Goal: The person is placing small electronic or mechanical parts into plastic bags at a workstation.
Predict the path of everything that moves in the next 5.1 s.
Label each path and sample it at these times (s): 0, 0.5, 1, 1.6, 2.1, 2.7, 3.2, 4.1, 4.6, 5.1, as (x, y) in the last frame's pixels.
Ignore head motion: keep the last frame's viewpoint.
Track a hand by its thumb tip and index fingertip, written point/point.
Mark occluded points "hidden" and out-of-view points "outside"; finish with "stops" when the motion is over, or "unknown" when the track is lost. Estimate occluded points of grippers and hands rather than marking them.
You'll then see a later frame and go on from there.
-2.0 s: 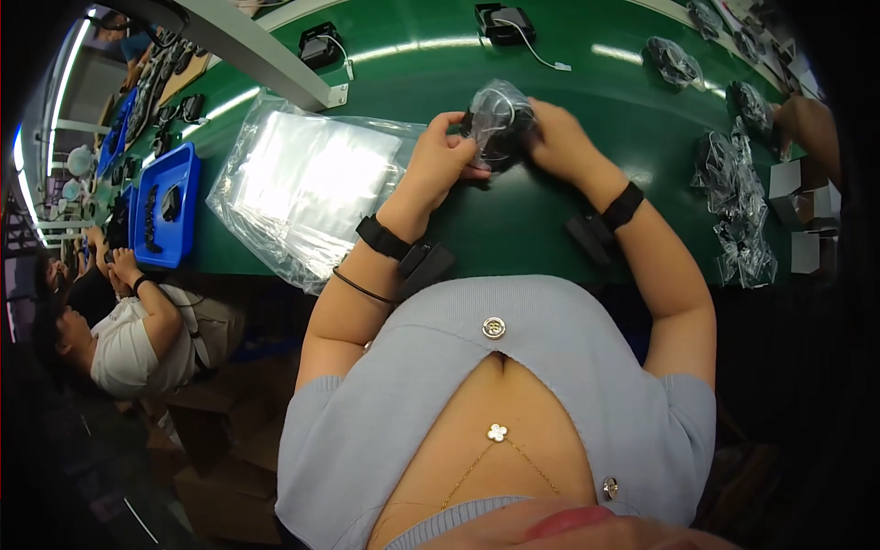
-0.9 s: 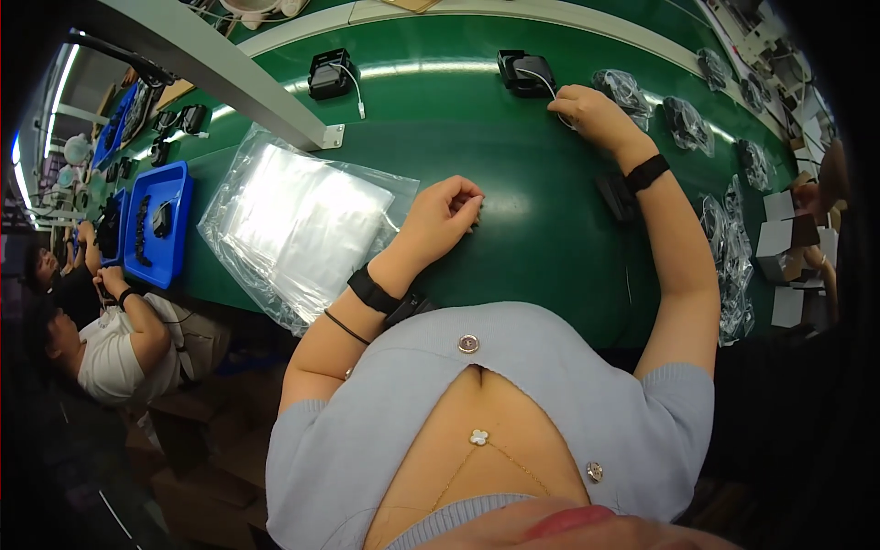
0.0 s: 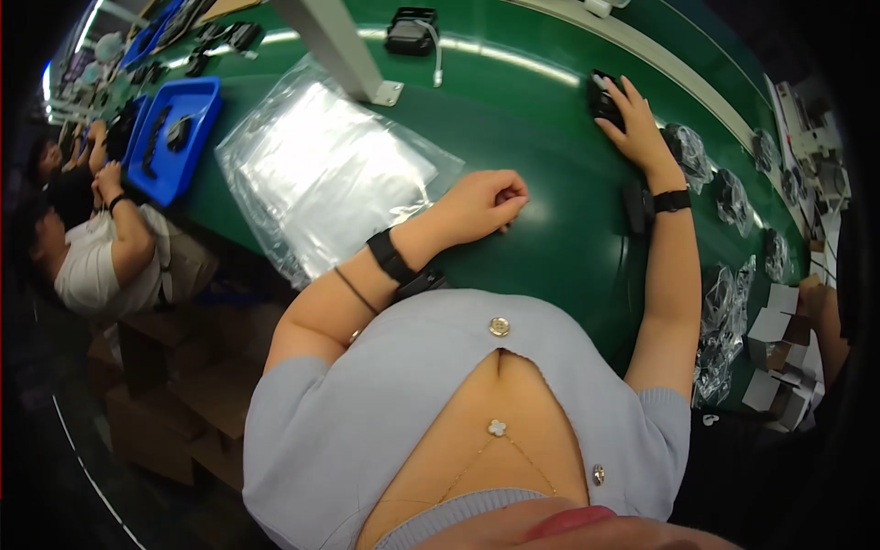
black device with white cable: (605, 99) (606, 99) (530, 164) (543, 167) (509, 197) (571, 226) (520, 233) (541, 173) (539, 169) (519, 189)
clear plastic bag: hidden hidden hidden (362, 184) (435, 190) (462, 195) (479, 170) (566, 233) (570, 210) (557, 225)
left hand: (522, 203)/(521, 203) (446, 208)/(435, 183) (425, 223)/(430, 191) (400, 198)/(388, 203) (465, 201)/(466, 206) (450, 167)/(447, 168) (504, 206)/(508, 191) (554, 265)/(559, 243) (474, 182)/(469, 169) (456, 219)/(456, 209)
right hand: (606, 115)/(604, 79) (612, 98)/(600, 84) (558, 158)/(522, 149) (575, 162)/(532, 152) (553, 193)/(502, 178) (597, 260)/(548, 185) (503, 245)/(515, 188) (522, 212)/(553, 165) (547, 203)/(588, 159) (615, 306)/(621, 282)

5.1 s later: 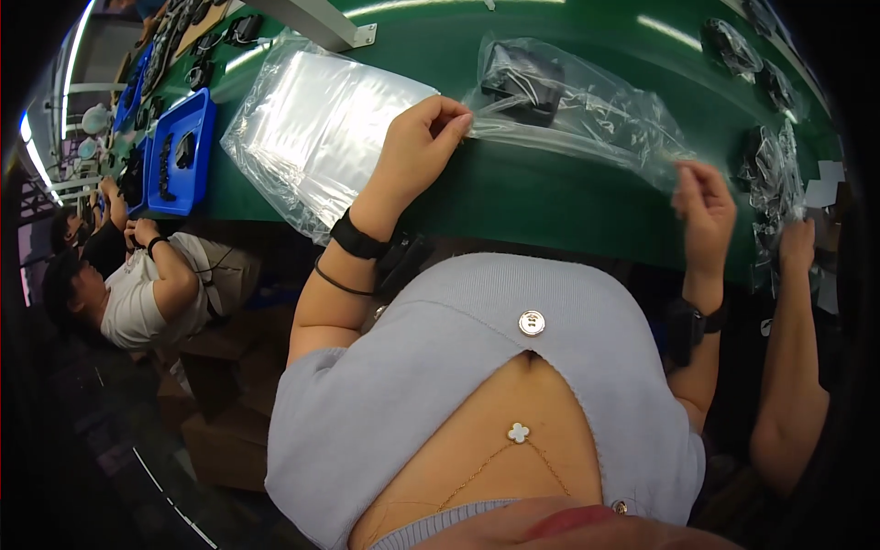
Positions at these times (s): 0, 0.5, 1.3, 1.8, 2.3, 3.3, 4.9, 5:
black device with white cable: (523, 80) (533, 100) (522, 74) (606, 5) (643, 5) stops
black device with white cable: outside outside outside outside outside (573, 15) (582, 73) (579, 80)
clear plastic bag: (577, 110) (578, 110) (521, 69) (607, 6) (643, 5) stops
left hand: (466, 125)/(464, 116) (501, 140)/(490, 131) (499, 89)/(490, 75) (504, 94)/(501, 96) (504, 95)/(501, 96) (424, 152)/(409, 146) (528, 124)/(507, 121) (528, 125)/(508, 124)
right hand: (667, 187)/(665, 159) (661, 150)/(661, 137) (528, 90)/(520, 76) outside outside (564, 1)/(552, 1) (631, 60)/(552, 28) (626, 63)/(551, 35)

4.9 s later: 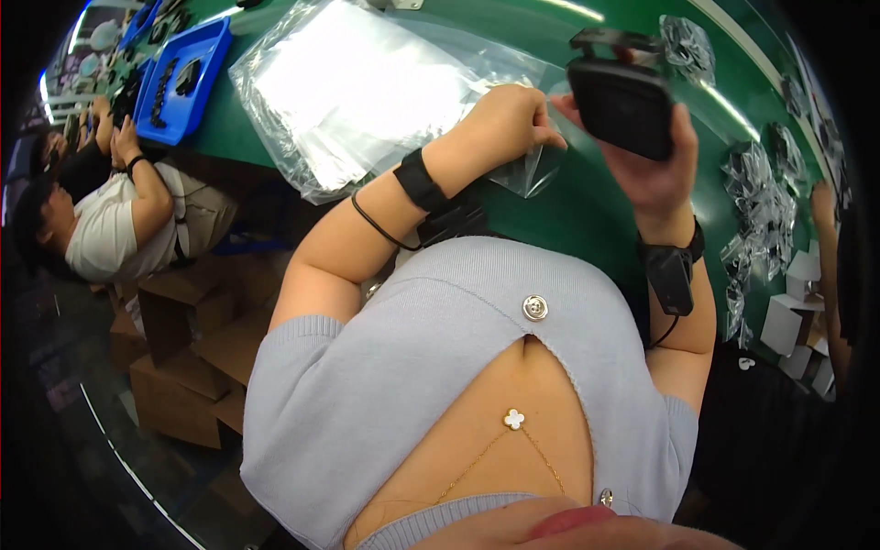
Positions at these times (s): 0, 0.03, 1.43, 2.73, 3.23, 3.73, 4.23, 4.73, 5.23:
black device with white cable: (622, 96) (617, 101) (564, 71) (575, 62) (591, 82) (579, 116) (573, 58) (662, 41) (662, 41)
clear plastic bag: (502, 103) (502, 103) (582, 89) (597, 93) (627, 118) (608, 124) (571, 65) (662, 41) (662, 41)
left hand: (557, 127)/(538, 118) (557, 128)/(537, 122) (641, 206)/(648, 195) (524, 84)/(532, 82) (559, 107)/(568, 87) (557, 101)/(553, 72) (548, 75)/(536, 55) (553, 83)/(549, 61) (551, 89)/(550, 77)
right hand: (684, 104)/(616, 48) (677, 104)/(612, 54) (553, 91)/(577, 38) (659, 183)/(672, 149) (685, 199)/(696, 181) (679, 119)/(676, 123) (581, 56)/(574, 47) outside outside

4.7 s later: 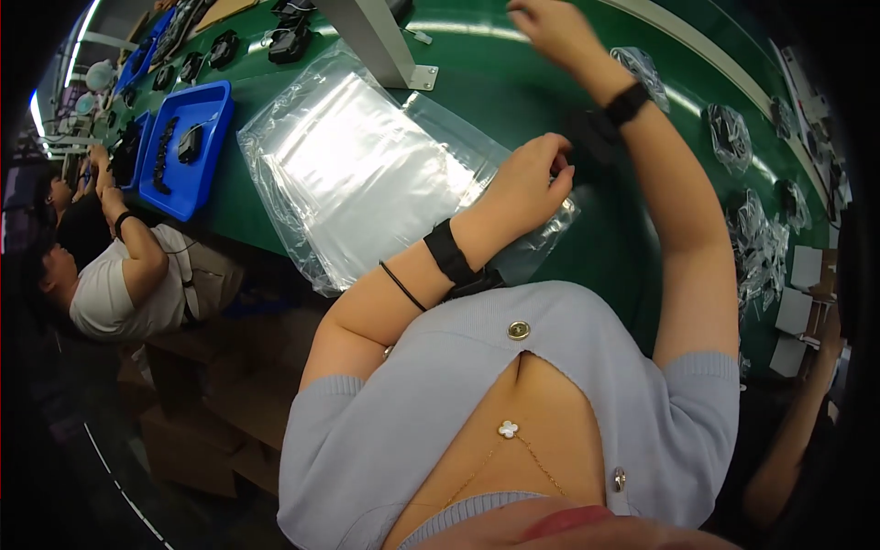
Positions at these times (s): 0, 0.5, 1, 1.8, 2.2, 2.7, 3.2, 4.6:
black device with white cable: (397, 8) (397, 8) (507, 47) (667, 163) (682, 201) (609, 204) (613, 229) (663, 206)
clear plastic bag: (488, 179) (488, 179) (488, 179) (516, 222) (515, 204) (513, 197) (511, 178) (558, 103)
left hand: (572, 172)/(568, 149) (570, 178)/(568, 163) (560, 180)/(560, 171) (563, 209)/(545, 198) (550, 203)/(541, 198) (538, 142)/(546, 152) (568, 157)/(574, 160) (591, 160)/(574, 137)
right hand: (527, 12)/(528, 4) outside (389, 10)/outside (689, 144)/(655, 126) (709, 170)/(686, 161) (597, 208)/(573, 166) (586, 239)/(578, 169) (687, 175)/(617, 140)

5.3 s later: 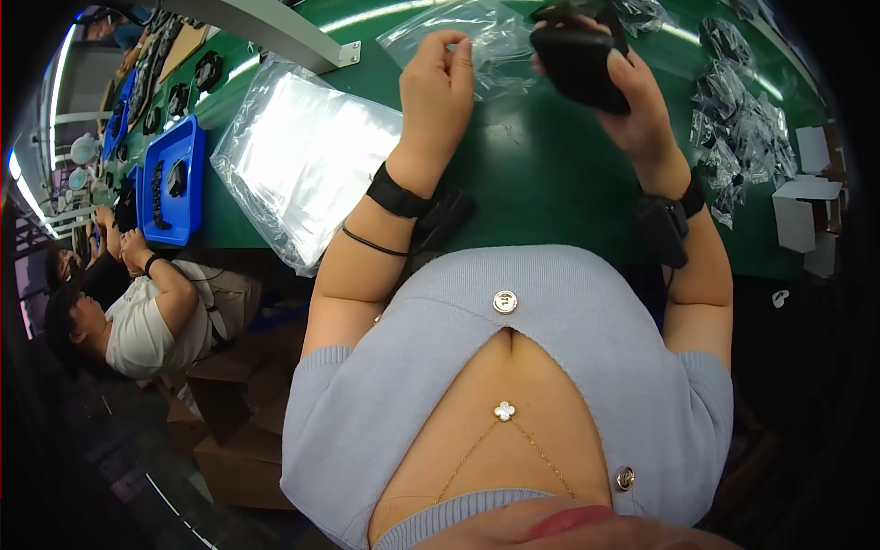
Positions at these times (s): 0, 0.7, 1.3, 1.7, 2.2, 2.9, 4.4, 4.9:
black device with white cable: (580, 60) (534, 67) (556, 60) (542, 70) (538, 61) (560, 76) (499, 56) outside
clear plastic bag: (465, 48) (479, 55) (542, 59) (564, 104) (584, 95) (601, 105) (500, 52) outside
left hand: (464, 41)/(464, 46) (532, 108)/(563, 88) (542, 135)/(580, 119) (595, 212)/(639, 213) (486, 63)/(471, 44) (486, 91)/(482, 64) (472, 80)/(450, 47) (470, 157)/(457, 125)
right hand: (593, 58)/(558, 31) (540, 52)/(521, 42) (579, 36)/(534, 18) (519, 88)/(521, 40) (536, 79)/(547, 29) (676, 157)/(681, 124) (480, 96)/(481, 73) outside

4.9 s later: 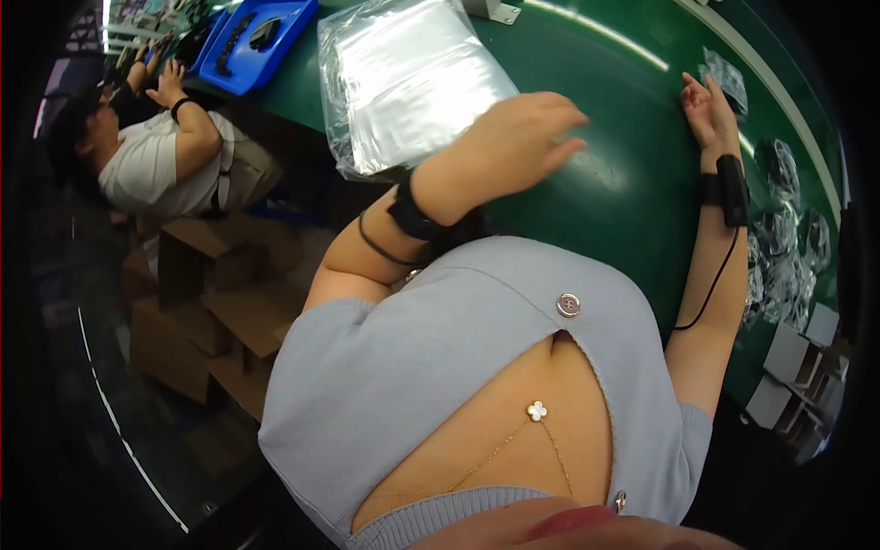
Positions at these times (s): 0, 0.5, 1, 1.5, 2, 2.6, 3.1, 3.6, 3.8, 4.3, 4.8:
black device with white cable: hidden hidden hidden outside outside outside outside outside outside outside (588, 38)
clear plastic bag: hidden (449, 87) (513, 99) (546, 88) (536, 84) (535, 89) (541, 88) (536, 83) (534, 84) (529, 85) (536, 94)
left hand: (575, 154)/(578, 123) (469, 128)/(464, 119) (523, 89)/(522, 103) (532, 107)/(523, 112) (495, 58)/(494, 56) (520, 84)/(520, 87) stops
right hand: (701, 74)/(689, 70) (658, 71)/(648, 65) (546, 93)/(542, 98) (564, 81)/(577, 87) (574, 52)/(585, 53) outside outside outside outside outside (672, 52)/(584, 9)

